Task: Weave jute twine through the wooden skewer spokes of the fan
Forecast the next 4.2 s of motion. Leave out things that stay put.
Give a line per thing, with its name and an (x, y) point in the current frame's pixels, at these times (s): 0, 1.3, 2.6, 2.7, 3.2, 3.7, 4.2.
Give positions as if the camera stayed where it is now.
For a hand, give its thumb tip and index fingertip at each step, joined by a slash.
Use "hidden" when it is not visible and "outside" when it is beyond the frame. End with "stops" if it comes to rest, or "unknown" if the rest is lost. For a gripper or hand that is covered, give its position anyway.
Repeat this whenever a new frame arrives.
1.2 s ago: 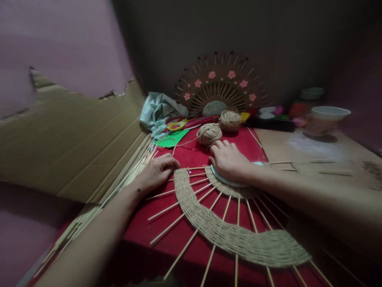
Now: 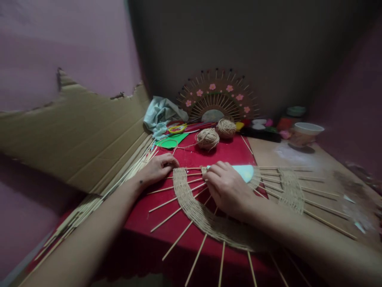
right hand: (207, 177)/(206, 179) (209, 165)/(200, 165) (209, 169)/(202, 171) (214, 168)/(206, 170) (232, 165)/(222, 167) (230, 166)/(220, 168) (229, 166)/(220, 167)

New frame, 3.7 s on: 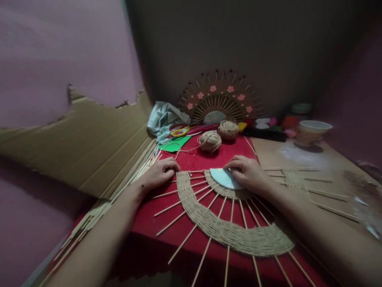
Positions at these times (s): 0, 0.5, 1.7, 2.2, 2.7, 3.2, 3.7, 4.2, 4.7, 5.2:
woven skewer fan: (235, 206) (234, 206) (229, 206) (228, 206) (231, 204) (243, 200) (241, 200) (241, 194) (242, 192) (237, 192)
jute twine strand: (180, 150) (181, 150) (173, 155) (173, 155) (171, 156) (169, 156) (174, 167) (172, 168) (173, 165) (176, 167)
left hand: (173, 172)/(180, 175) (173, 175)/(180, 176) (169, 171)/(171, 169) (169, 173)/(172, 168) (168, 173)/(167, 175) (157, 173)/(157, 174) (164, 176)/(162, 180) (166, 183)/(165, 185) (161, 177)/(161, 179) (176, 184)/(177, 186)
right hand: (233, 169)/(223, 170) (232, 168)/(223, 170) (172, 175)/(173, 175) (168, 175)/(170, 178) (170, 170)/(170, 172) (182, 164)/(184, 166) (180, 161)/(183, 164) (182, 153)/(186, 156) (186, 153)/(188, 156) (182, 161)/(182, 160)

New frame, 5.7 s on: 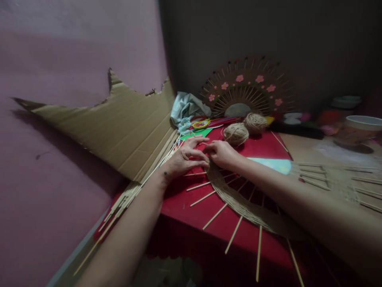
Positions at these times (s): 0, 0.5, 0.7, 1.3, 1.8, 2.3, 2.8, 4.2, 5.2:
woven skewer fan: (266, 190) (267, 193) (269, 195) (268, 194) (269, 196) (268, 198) (268, 197) (269, 196) (274, 196)
jute twine strand: (205, 151) (203, 146) (200, 146) (201, 150) (202, 164) (202, 176) (203, 187) (213, 199) (221, 192)
left hand: (208, 165)/(209, 165) (201, 149)/(201, 148) (192, 142)/(189, 142) (207, 177)/(209, 174) (206, 178)/(208, 174) (205, 196)/(214, 184) (211, 201)/(212, 203) (206, 217)/(211, 221) (226, 206)/(229, 205)
right hand: (207, 157)/(203, 159) (209, 170)/(211, 173) (212, 170)/(215, 174) (217, 185)/(215, 188) (213, 195)/(213, 201) (213, 201)/(210, 205) (211, 202)/(210, 206) (214, 189)/(210, 191) (229, 192)/(217, 200)

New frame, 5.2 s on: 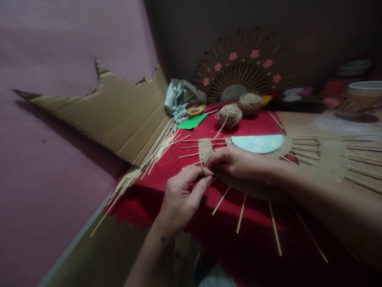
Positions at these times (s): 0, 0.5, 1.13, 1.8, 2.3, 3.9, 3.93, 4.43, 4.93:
woven skewer fan: (258, 167) (261, 168) (262, 169) (263, 168) (263, 168) (266, 167) (267, 167) (269, 167) (273, 167)
jute twine strand: (206, 166) (207, 182) (214, 193) (221, 189) (214, 202) (260, 140) (260, 140) (266, 141) (270, 200)
left hand: (209, 177)/(214, 177) (209, 192)/(213, 190) (209, 210)/(215, 210) (210, 217)/(225, 207) (214, 214)/(214, 188) (211, 204)/(219, 196) (211, 203)/(219, 194) (252, 193)/(251, 194) (261, 224)/(260, 187)
right hand: (217, 168)/(205, 176) (228, 185)/(224, 188) (225, 187)/(230, 192) (225, 186)/(231, 191) (226, 187)/(230, 193) (274, 183)/(270, 193) (274, 183)/(270, 193) (276, 188)/(273, 197) (299, 229)/(270, 209)

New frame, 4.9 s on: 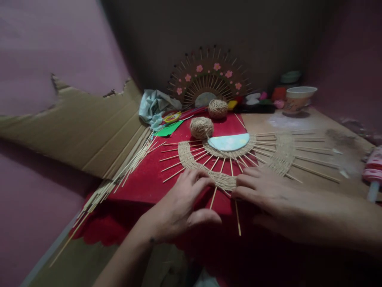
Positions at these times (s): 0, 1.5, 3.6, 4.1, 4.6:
woven skewer fan: (230, 163) (210, 151) stops
jute twine strand: (228, 192) (202, 150) (235, 185) (244, 163) (257, 133)
left hand: (222, 215)/(221, 182) (193, 166)/(196, 160) (200, 171)/(194, 167) stops
right hand: (253, 213)/(230, 200) (218, 165)/(218, 173) (208, 127)/(211, 123) unknown

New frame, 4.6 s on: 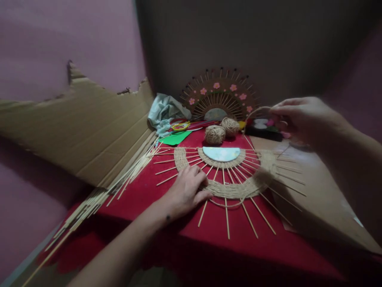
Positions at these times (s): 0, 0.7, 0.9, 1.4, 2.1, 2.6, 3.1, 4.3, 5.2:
woven skewer fan: (223, 174) (225, 174) (224, 174) (224, 174) (224, 175) (227, 176) (227, 176) (224, 176) (231, 183)
jute twine strand: (275, 163) (232, 203) (229, 210) (225, 230) (225, 229) (235, 235) (247, 204) (317, 209) (246, 216)
left hand: (212, 195)/(206, 188) (210, 183)/(208, 188) (213, 192)/(209, 190) (212, 196)/(207, 189) (212, 197)/(208, 188) (232, 222)/(228, 220) (216, 195)/(224, 189) (206, 202)/(212, 184) (242, 220)/(245, 219)
right hand: (271, 108)/(265, 115) (239, 201)/(242, 209) (242, 212)/(244, 221) (238, 239)/(236, 248) (251, 242)/(240, 246) (250, 246)/(240, 246) (255, 202)/(252, 204) (249, 195)/(250, 201) (255, 213)/(253, 221)

